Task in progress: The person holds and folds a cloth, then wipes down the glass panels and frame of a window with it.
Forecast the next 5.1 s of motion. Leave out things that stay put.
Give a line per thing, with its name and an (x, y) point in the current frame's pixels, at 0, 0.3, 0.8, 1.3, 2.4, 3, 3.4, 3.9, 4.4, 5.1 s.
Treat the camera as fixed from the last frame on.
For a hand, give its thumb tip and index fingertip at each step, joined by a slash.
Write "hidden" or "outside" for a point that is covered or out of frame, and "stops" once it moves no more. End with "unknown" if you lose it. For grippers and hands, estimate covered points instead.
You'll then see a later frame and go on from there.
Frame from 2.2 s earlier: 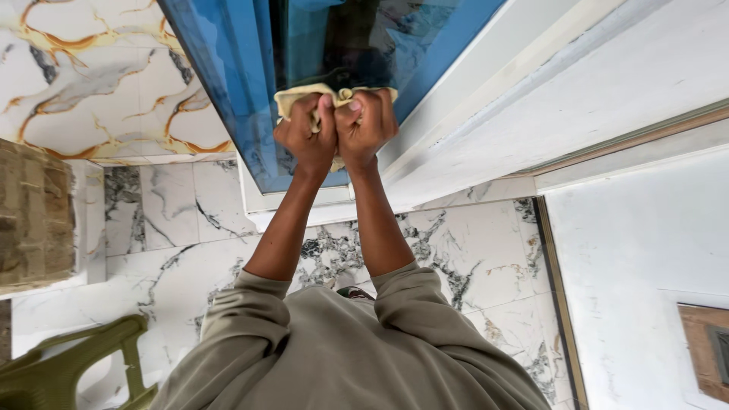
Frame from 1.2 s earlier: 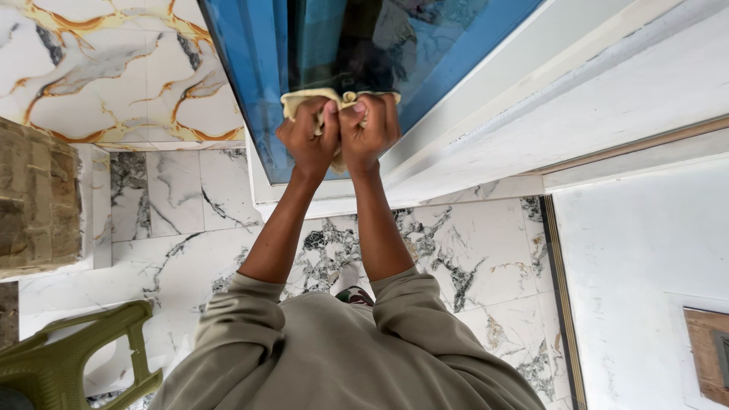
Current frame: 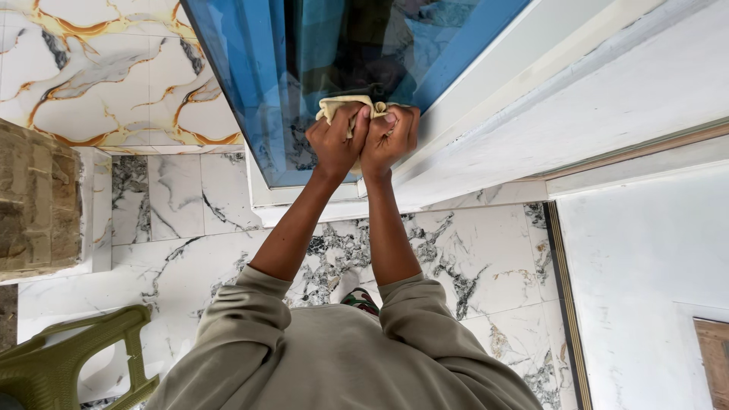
pale yellow cloth: (360, 107) (355, 124) (319, 131) (338, 141) (344, 121) (326, 193) (364, 240) (369, 265) (406, 232) (384, 217)
left hand: (363, 110)/(356, 111) (348, 126)/(343, 125) (309, 133)/(307, 135) (334, 141)/(329, 140) (354, 129)/(353, 126) (322, 179)/(327, 159) (367, 234)/(391, 233) (388, 257)/(414, 252) (379, 219)/(372, 198) (380, 175)/(386, 173)
right hand: (383, 114)/(378, 114) (372, 126)/(367, 127) (331, 134)/(330, 136) (355, 140)/(353, 141) (371, 125)/(375, 125) (344, 209)/(352, 192) (390, 233)/(400, 202) (389, 253)/(392, 242) (413, 243)/(420, 250) (391, 237)/(397, 238)

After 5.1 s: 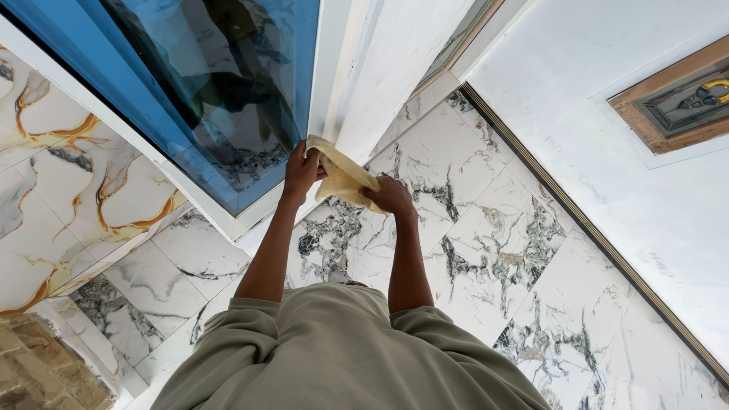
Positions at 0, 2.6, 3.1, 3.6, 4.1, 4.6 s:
pale yellow cloth: (344, 177) (328, 44) (341, 62) (342, 78) (363, 1) (353, 77)
left hand: (315, 147)/(320, 142) (324, 43)/(331, 30) (324, 84)/(322, 57) (328, 93)/(322, 67) (346, 9)/outside (339, 85)/(339, 69)
right hand: (361, 188)/(368, 186) (351, 32)/(383, 32) (349, 80)/(371, 73) (345, 84)/(362, 79) outside (361, 82)/(373, 72)

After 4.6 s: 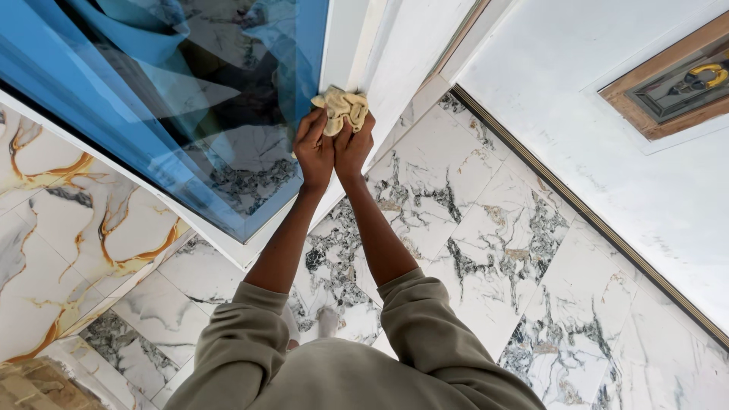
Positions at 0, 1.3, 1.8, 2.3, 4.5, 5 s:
pale yellow cloth: (342, 108) (360, 90) (368, 82) (337, 108) (380, 83) (386, 93)
left hand: (328, 118)/(327, 102) (335, 100)/(322, 84) (340, 91)/(327, 74) (328, 121)/(320, 105) (331, 64)/(338, 80) (338, 98)/(338, 96)
right hand: (351, 113)/(363, 101) (350, 89)/(370, 84) (360, 84)/(395, 76) (347, 115)/(365, 107) (398, 75)/(430, 59) (389, 97)/(415, 86)

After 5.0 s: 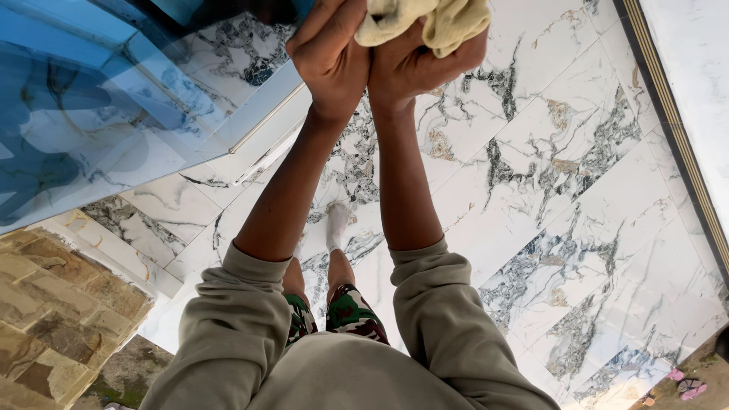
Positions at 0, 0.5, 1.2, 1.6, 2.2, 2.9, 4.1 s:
pale yellow cloth: (424, 18) (391, 17) (315, 97) (297, 136) (265, 91) (304, 145) (236, 44)
left hand: (359, 12)/(360, 8) (365, 41)/(361, 16) (307, 127)/(306, 104) (284, 154)/(284, 138) (264, 111)/(257, 99) (302, 159)/(300, 148) (192, 71)/(189, 53)
right hand: (425, 26)/(464, 16) (388, 35)/(426, 30) (321, 108)/(326, 97) (300, 142)/(303, 132) (272, 98)/(273, 81) (308, 155)/(312, 143) (283, 40)/(288, 5)

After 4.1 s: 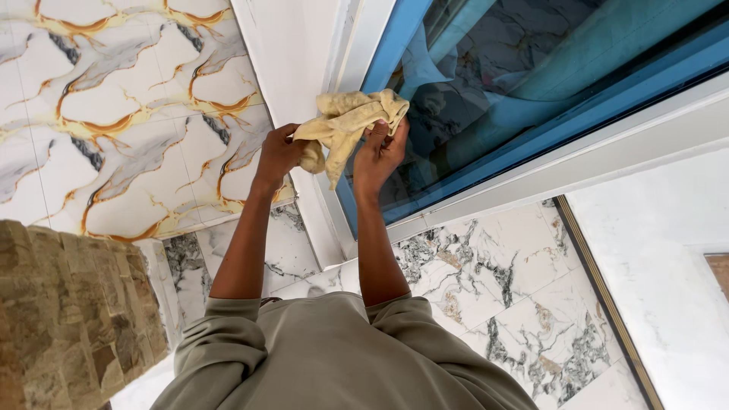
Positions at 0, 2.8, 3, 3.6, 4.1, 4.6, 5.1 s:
pale yellow cloth: (347, 123) (346, 61) (334, 65) (326, 124) (334, 140) (362, 209) (397, 156)
left hand: (308, 137)/(310, 128) (312, 43)/(320, 61) (313, 56)/(323, 72) (319, 125)/(322, 124) (325, 143)/(329, 136) (353, 208)/(359, 204) (373, 139)/(382, 129)
right hand: (383, 118)/(392, 103) (323, 56)/(356, 55) (323, 66)/(357, 65) (324, 130)/(339, 122) (330, 147)/(341, 143) (358, 212)/(369, 213) (413, 174)/(425, 175)

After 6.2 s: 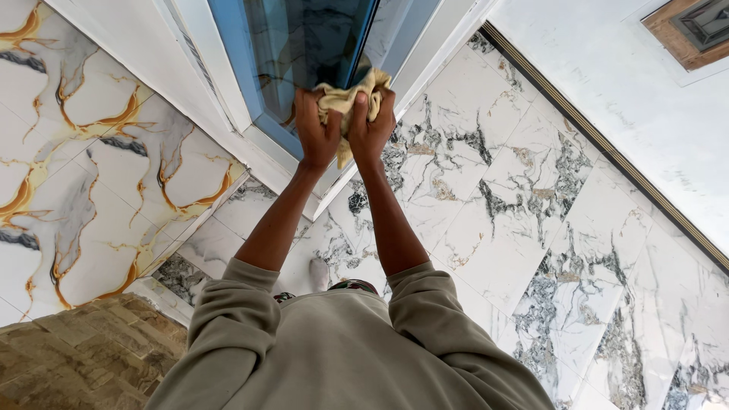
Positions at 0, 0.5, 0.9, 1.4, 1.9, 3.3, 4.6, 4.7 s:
pale yellow cloth: (350, 100) (357, 38) (327, 154) (344, 132) (371, 94) (355, 75) (332, 98) (336, 99)
left hand: (336, 100)/(328, 92) (358, 46)/(329, 36) (329, 161)/(314, 157) unknown
right hand: (364, 90)/(372, 85) (403, 22)/(397, 38) (347, 138)/(343, 145) unknown

